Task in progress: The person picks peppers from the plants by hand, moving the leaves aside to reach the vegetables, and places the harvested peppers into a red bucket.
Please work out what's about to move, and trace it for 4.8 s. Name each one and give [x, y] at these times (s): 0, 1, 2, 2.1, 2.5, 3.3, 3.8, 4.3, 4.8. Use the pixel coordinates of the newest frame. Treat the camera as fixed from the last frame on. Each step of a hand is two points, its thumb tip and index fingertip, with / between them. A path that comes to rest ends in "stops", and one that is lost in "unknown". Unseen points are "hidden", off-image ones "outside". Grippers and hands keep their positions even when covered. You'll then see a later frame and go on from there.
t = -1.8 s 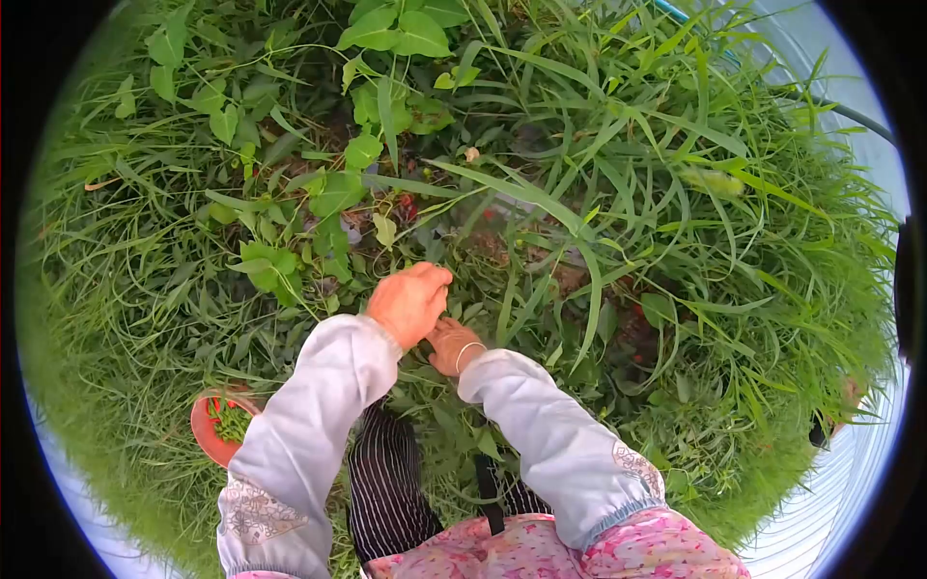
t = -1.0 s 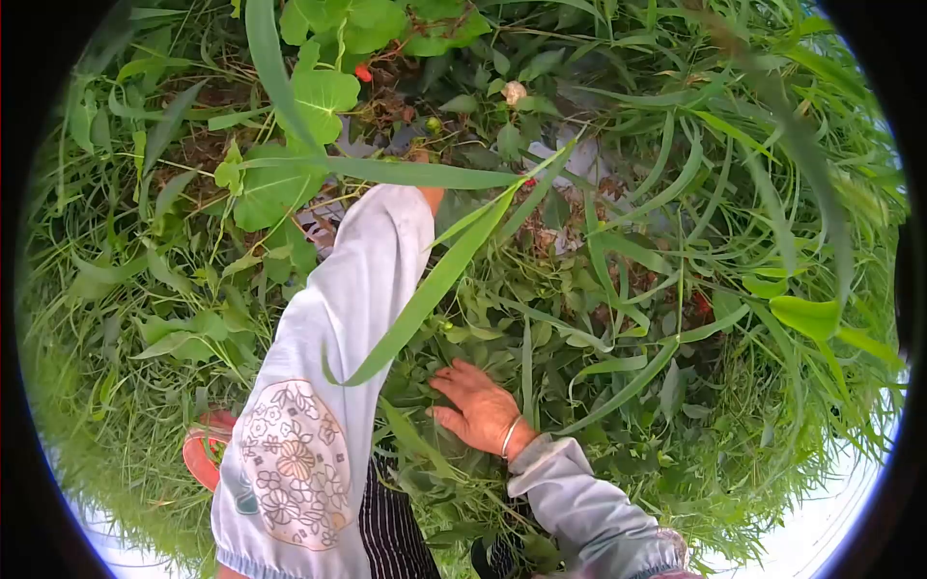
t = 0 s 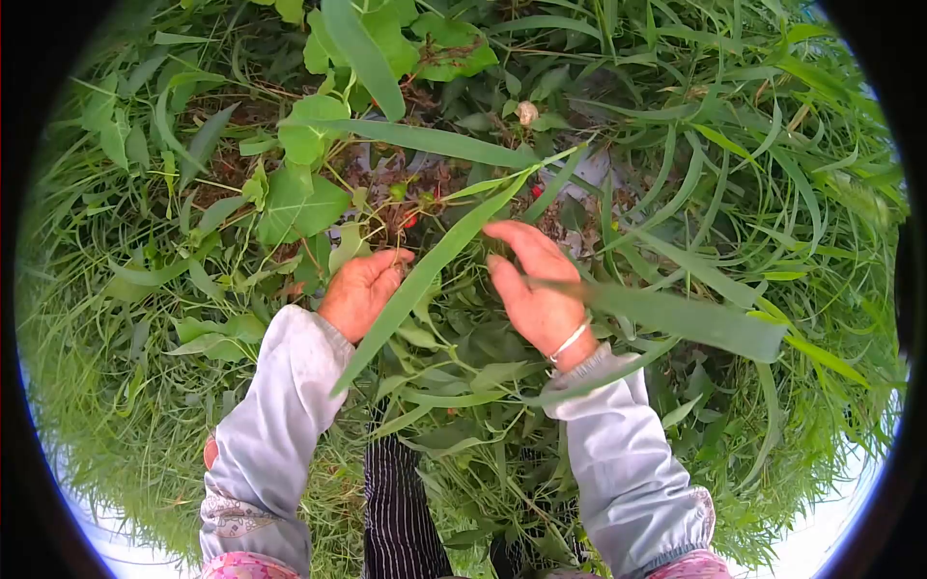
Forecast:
bunch of green peppers: hidden hidden [478, 165] [476, 177] [473, 183] [480, 180] [478, 185] [479, 185] [475, 176]
left hand: [405, 269]/[416, 265] [442, 289]/[394, 304] [491, 127]/[493, 132] [488, 141]/[492, 145] [481, 144]/[486, 152] [489, 142]/[492, 150] [489, 145]/[494, 156] [489, 145]/[494, 155] [496, 145]/[493, 136]
right hand: [499, 264]/[495, 232] [434, 328]/[428, 307] [456, 330]/[442, 312] [470, 312]/[459, 289] [549, 161]/[545, 161] [519, 201]/[522, 185] [539, 133]/[538, 116] [546, 130]/[545, 118] [520, 192]/[516, 162]

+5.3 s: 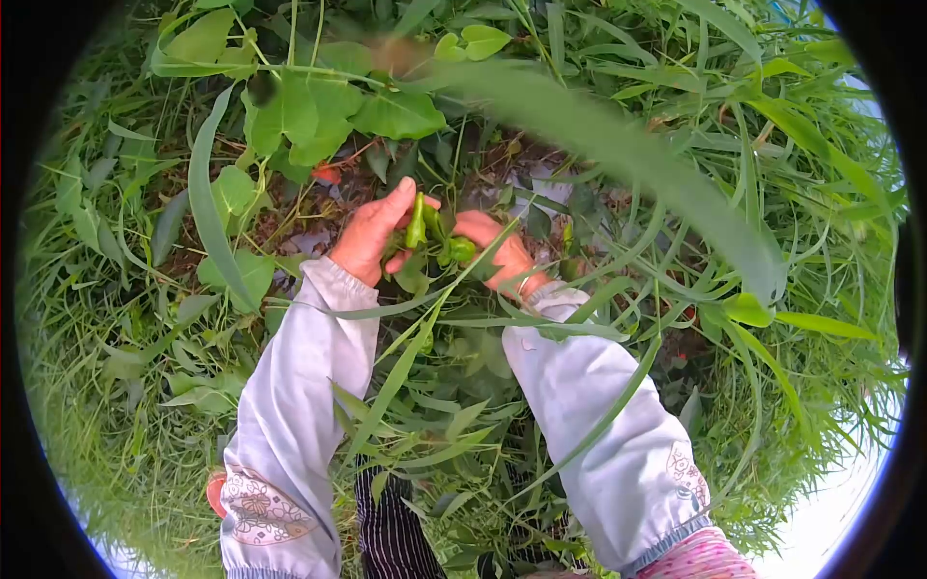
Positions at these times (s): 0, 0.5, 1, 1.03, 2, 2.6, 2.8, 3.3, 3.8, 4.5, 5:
bunch of green peppers: [416, 229] [411, 235] [359, 235] [379, 239] [464, 289] hidden hidden hidden hidden [422, 156] [306, 158]
left hand: [412, 184]/[432, 202] [431, 238]/[418, 233] [394, 237]/[397, 222] [405, 245]/[408, 227] [465, 304]/[466, 271] [432, 207]/[442, 190] [434, 211]/[441, 195] [430, 213]/[435, 199] [436, 209]/[435, 197] [433, 164]/[431, 152] [245, 134]/[242, 115]
right hand: [456, 258]/[444, 229] [453, 263]/[435, 231] [448, 242]/[442, 228] [448, 243]/[442, 228] [478, 254]/[470, 240] [515, 199]/[504, 177] [508, 176]/[502, 158] [490, 166]/[472, 146] [485, 172]/[476, 159] [507, 145]/[508, 146] [506, 125]/[500, 118]

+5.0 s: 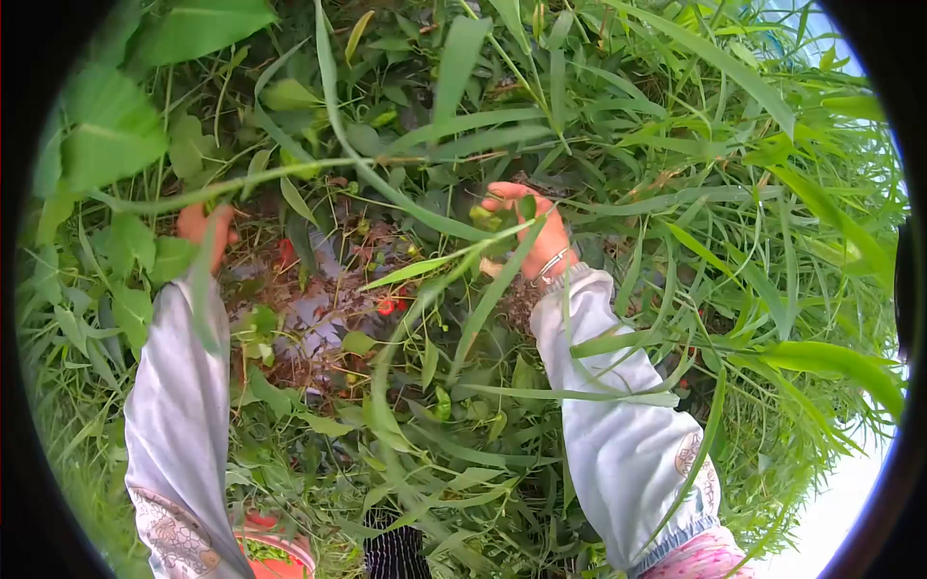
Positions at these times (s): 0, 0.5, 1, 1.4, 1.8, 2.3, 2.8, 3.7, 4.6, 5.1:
bunch of green peppers: [295, 238] [198, 249] [246, 242] hidden hidden hidden hidden hidden hidden hidden
leafy pepper plant: [420, 166] [400, 156] [446, 190] [491, 225] [550, 269] [550, 377] [534, 452] [483, 493] [474, 479] [483, 466]
left hand: [225, 210]/[220, 186] [212, 257]/[216, 236] [263, 248]/[269, 230] [414, 242]/[428, 214] [492, 318]/[502, 310] [463, 410]/[490, 386] [438, 447]/[464, 422] [422, 429]/[430, 405] [357, 292]/[359, 281] [397, 284]/[392, 278]
right hand: [506, 194]/[498, 185] [404, 232]/[408, 211] [445, 301]/[444, 277] [444, 336]/[441, 309] [468, 339]/[462, 310] [533, 377]/[520, 350] [578, 376]/[545, 343] [514, 418]/[482, 411] [502, 437]/[467, 418] [525, 441]/[490, 414]

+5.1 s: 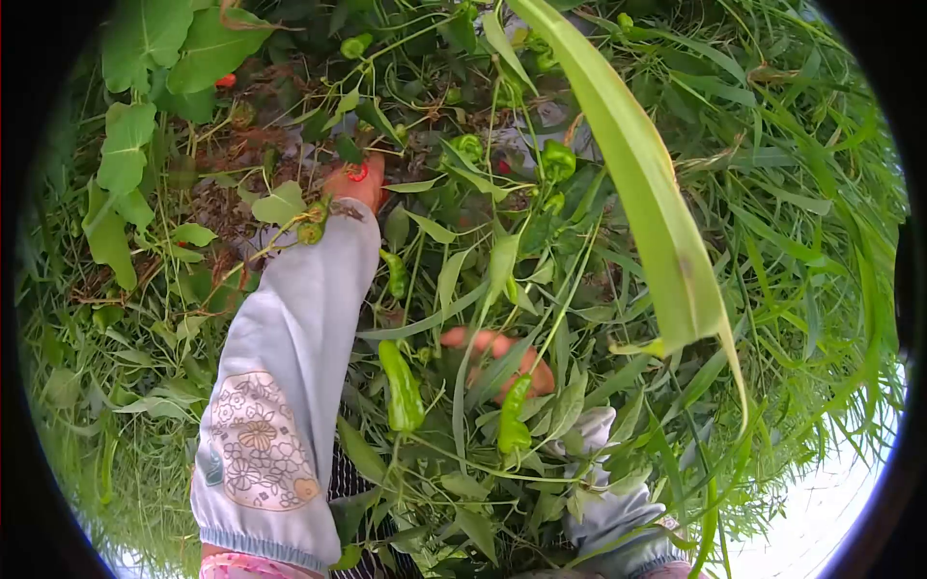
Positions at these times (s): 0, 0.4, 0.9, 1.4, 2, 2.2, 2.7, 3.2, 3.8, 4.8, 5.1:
bunch of green peppers: hidden [365, 201] [371, 113] [414, 289] [298, 339] [252, 359] [322, 403] [373, 471] [373, 511] hidden hidden
bunch of green peppers: hidden hidden hidden hidden hidden hidden hidden hidden [456, 509] outside hidden
leafy pepper plant: [466, 413] [455, 409] [443, 418] [458, 422] [473, 452] [421, 459] [435, 463] [474, 476] [426, 493] [446, 435] [407, 426]
left hand: [378, 177]/[372, 171] [400, 206]/[397, 188] [434, 121]/[436, 116] [423, 305]/[443, 277] [385, 381]/[379, 346] [287, 396]/[287, 361] [318, 467]/[335, 415] [364, 517]/[367, 488] [358, 533]/[367, 512] [480, 494]/[478, 456] [493, 484]/[479, 461]
right hand: [523, 379]/[480, 340] [481, 350]/[456, 333] [479, 362]/[455, 335] [489, 360]/[462, 344] [466, 359]/[453, 332] [480, 355]/[456, 324] [483, 342]/[463, 323] [628, 454]/[637, 431] [483, 499]/[436, 478] outside [426, 383]/[417, 355]

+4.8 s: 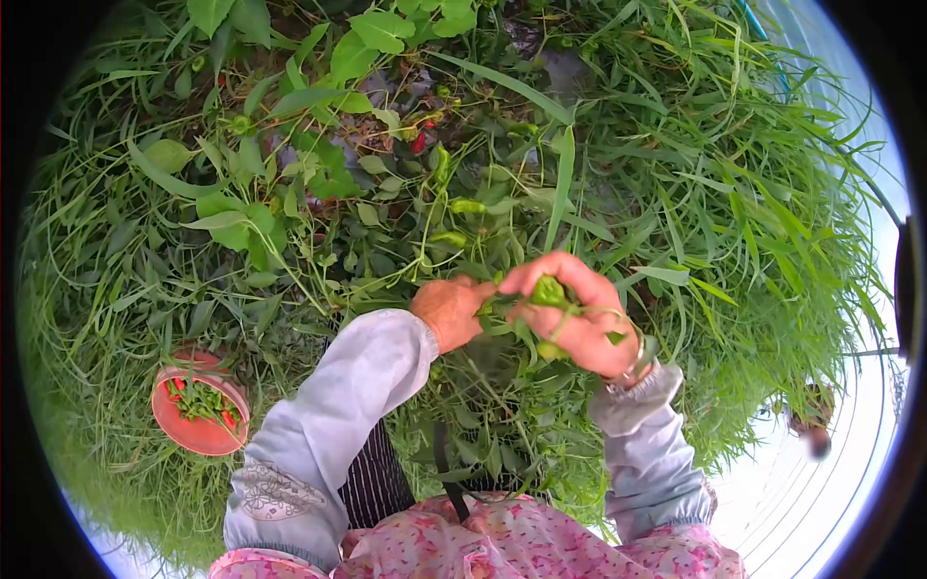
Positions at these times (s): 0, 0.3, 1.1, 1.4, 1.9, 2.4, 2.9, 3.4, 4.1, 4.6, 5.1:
bunch of green peppers: hidden hidden hidden hidden [471, 286] [415, 278] [411, 280] [412, 279] [417, 270] [450, 287] [336, 366]
bunch of green peppers: [549, 301] hidden hidden hidden hidden [523, 285] [486, 283] [507, 207] [501, 207] [531, 306] [406, 386]
leafy pepper plant: [471, 275] [441, 275] [470, 255] [481, 258] [492, 260] [466, 267] [447, 256] [453, 258] [455, 254] [475, 266] [447, 251]
left hand: [489, 322]/[488, 296] [494, 323]/[482, 312] [480, 327]/[497, 300] [481, 326]/[497, 296] [471, 298]/[479, 276] [418, 283]/[422, 265] [417, 285]/[422, 267] [417, 282]/[421, 266] [423, 274]/[424, 256] [455, 291]/[458, 269] [344, 367]/[332, 341]
right hand: [525, 314]/[519, 288] [463, 239]/[458, 223] [497, 252]/[494, 245] [515, 253]/[511, 243] [536, 253]/[529, 242] [524, 299]/[526, 274] [479, 306]/[478, 282] [508, 221]/[503, 192] [494, 225]/[495, 196] [521, 320]/[501, 302] [391, 381]/[377, 363]

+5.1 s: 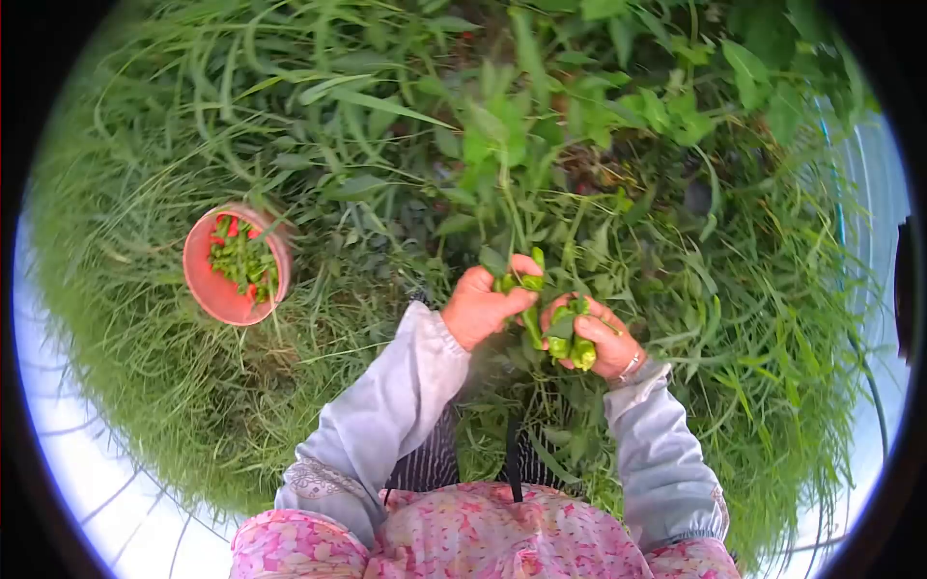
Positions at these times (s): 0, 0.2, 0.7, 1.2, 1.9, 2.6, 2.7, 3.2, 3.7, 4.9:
bunch of green peppers: [526, 292] [380, 294] [191, 259] hidden hidden hidden hidden hidden hidden hidden
bunch of green peppers: [569, 336] [445, 287] [210, 272] hidden hidden hidden hidden hidden hidden hidden
leafy pepper plant: [558, 261] [558, 261] [558, 261] [558, 261] [558, 261] [596, 281] [594, 280] [602, 271] [595, 293] [587, 293]
left hand: [531, 297]/[535, 273] [381, 298]/[383, 274] [190, 289]/[191, 285] [239, 269]/[242, 264] [640, 204]/[647, 192] [602, 258]/[608, 256] [600, 243]/[606, 239] [603, 237]/[598, 227] [596, 249]/[598, 235] [591, 242]/[587, 238]
right hand: [577, 322]/[553, 309] [435, 274]/[424, 257] [202, 299]/[211, 265] [282, 274]/[280, 264] [656, 212]/[654, 208] [618, 236]/[611, 229] [614, 245]/[607, 237] [635, 240]/[633, 229] [686, 243]/[687, 238] [664, 229]/[655, 233]

